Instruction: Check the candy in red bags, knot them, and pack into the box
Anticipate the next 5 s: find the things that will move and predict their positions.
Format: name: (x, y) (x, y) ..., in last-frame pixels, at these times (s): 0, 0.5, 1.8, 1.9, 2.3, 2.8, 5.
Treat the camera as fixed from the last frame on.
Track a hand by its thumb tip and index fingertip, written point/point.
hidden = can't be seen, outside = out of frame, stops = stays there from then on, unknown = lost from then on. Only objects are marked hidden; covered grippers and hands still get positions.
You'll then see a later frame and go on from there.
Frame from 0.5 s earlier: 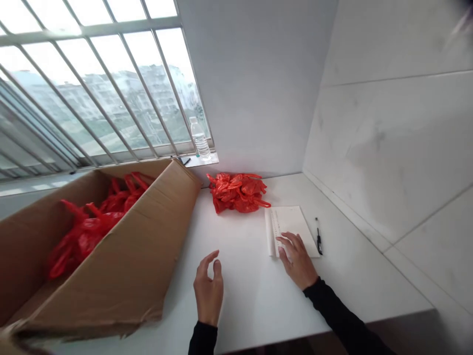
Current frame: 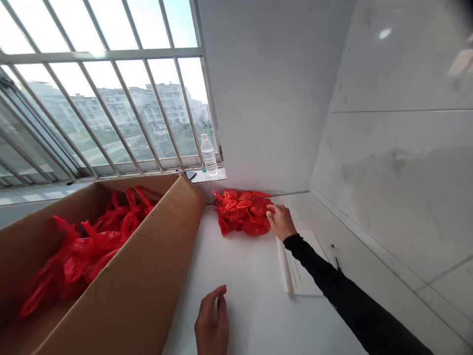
single red plastic bag of candy: hidden (253, 197) (243, 312) (247, 307) (248, 295) (246, 294) (240, 299)
left hand: (224, 297)/(225, 290) (218, 299)/(222, 294) (218, 326)/(216, 321) (217, 326)/(215, 314) (228, 298)/(230, 299) (228, 302)/(223, 291) unknown
right hand: (265, 213)/(267, 208) (253, 189)/(256, 187) (266, 291)/(262, 293) (269, 292)/(263, 287) (266, 280)/(265, 283) (267, 277)/(268, 276) (277, 275)/(276, 278)

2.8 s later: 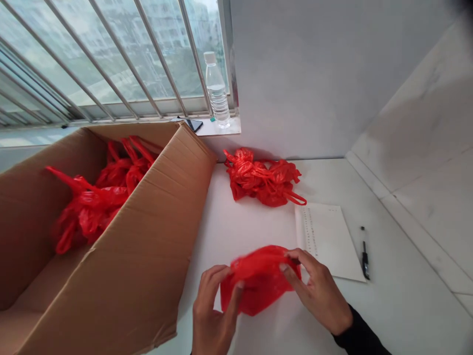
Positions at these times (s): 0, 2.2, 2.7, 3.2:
single red plastic bag of candy: (259, 279) (252, 285) (244, 307) (250, 315)
right hand: (284, 265)/(284, 260) (300, 270)/(294, 267) (282, 325)/(260, 328) unknown

